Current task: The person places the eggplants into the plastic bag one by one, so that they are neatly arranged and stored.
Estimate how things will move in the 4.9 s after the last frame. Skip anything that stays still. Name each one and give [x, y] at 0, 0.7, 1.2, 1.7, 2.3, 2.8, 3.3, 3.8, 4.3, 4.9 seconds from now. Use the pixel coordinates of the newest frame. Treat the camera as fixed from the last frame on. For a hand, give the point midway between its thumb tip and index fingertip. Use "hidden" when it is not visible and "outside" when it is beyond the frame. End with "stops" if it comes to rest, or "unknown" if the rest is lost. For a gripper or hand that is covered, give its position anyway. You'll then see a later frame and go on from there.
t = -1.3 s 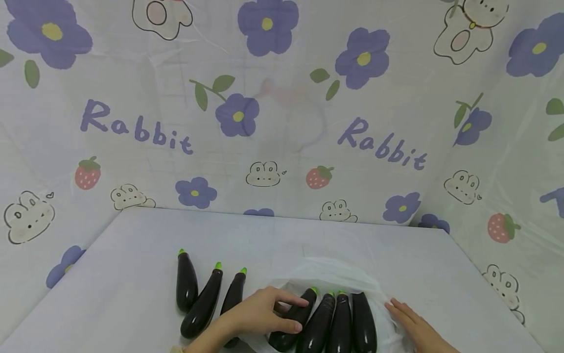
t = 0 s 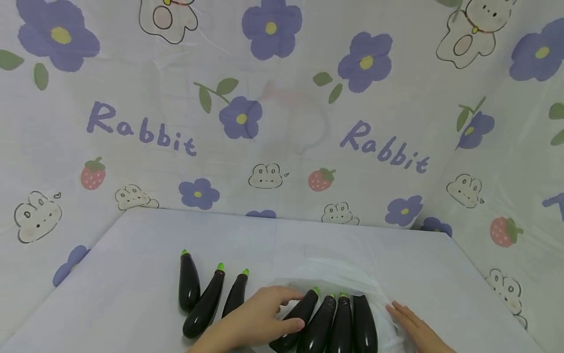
dark purple eggplant with green stem: [189, 282] [189, 282] [189, 282] [189, 281] [190, 279] [189, 281] [186, 282] [182, 277] [179, 273] [177, 273]
left hand: [308, 298] [226, 275] [200, 265] [202, 264] [208, 266] [206, 269] [205, 269] [200, 266] [196, 264] [192, 264]

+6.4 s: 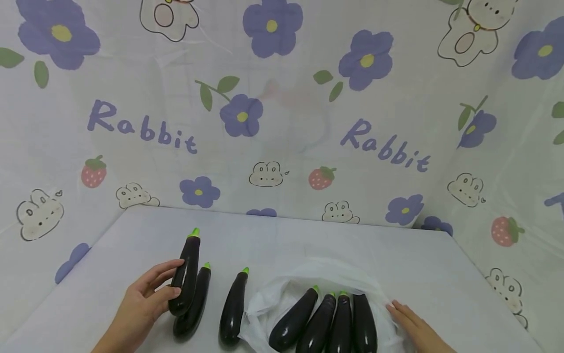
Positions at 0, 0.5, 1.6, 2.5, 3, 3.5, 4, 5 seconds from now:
dark purple eggplant with green stem: [186, 274] [194, 277] [207, 285] [218, 291] [220, 293] [244, 301] [270, 305] [276, 308]
left hand: [197, 263] [203, 266] [214, 271] [223, 274] [224, 275] [248, 283] [274, 286] [282, 287]

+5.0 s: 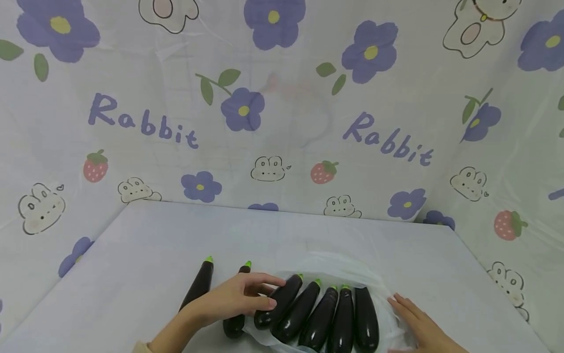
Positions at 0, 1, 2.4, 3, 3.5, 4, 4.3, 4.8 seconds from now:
left hand: [284, 281] [287, 281] [283, 287] [285, 291] [284, 288] [260, 271] [213, 266] [198, 270]

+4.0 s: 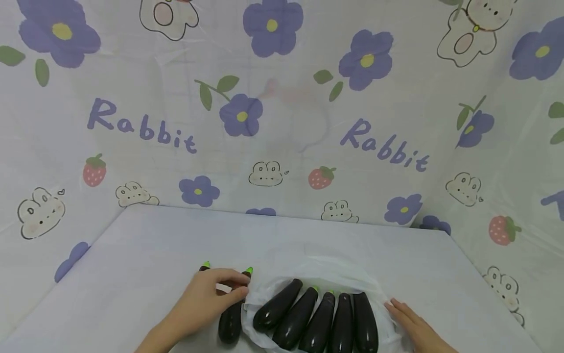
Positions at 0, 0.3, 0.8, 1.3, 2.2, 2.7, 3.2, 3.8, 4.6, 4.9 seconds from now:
dark purple eggplant with green stem: [202, 273] [202, 273] [202, 273] [189, 303] [186, 303] [198, 304] [199, 306] [199, 306] [196, 297] [197, 295]
left hand: [257, 275] [210, 271] [196, 274] [203, 280] [207, 284] [207, 284] [207, 284] [207, 284] stops

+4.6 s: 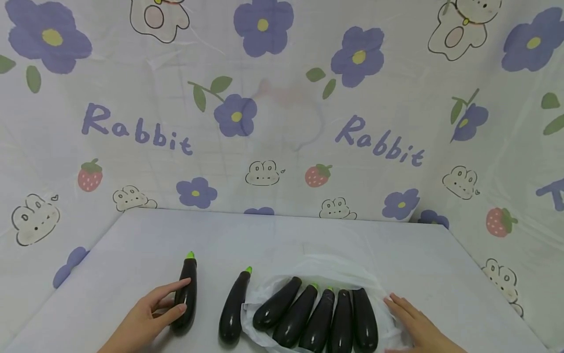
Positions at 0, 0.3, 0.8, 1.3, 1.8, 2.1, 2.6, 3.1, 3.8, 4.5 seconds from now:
dark purple eggplant with green stem: [185, 294] [185, 292] [185, 291] [188, 291] [193, 292] [194, 293] [197, 296] [204, 299] [237, 307] [287, 318]
left hand: [203, 281] [203, 281] [203, 279] [205, 278] [207, 279] [208, 278] [210, 280] [216, 286] [245, 292] [291, 296]

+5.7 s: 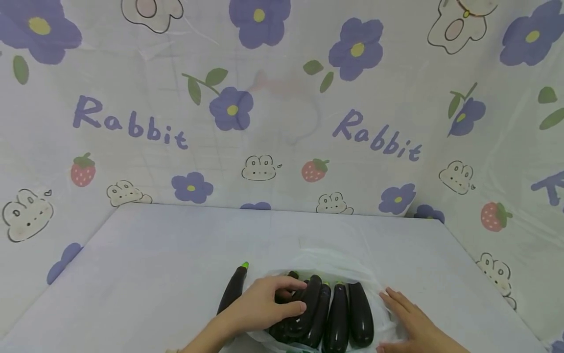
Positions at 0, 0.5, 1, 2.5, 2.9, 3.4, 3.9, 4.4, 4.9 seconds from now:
dark purple eggplant with green stem: [231, 295] [231, 295] [231, 295] [229, 304] [229, 306] [231, 306] [234, 307] [234, 307] [228, 300]
left hand: [309, 285] [280, 274] [234, 265] [246, 279] [247, 281] [247, 283] [248, 283] [249, 283] [245, 277]

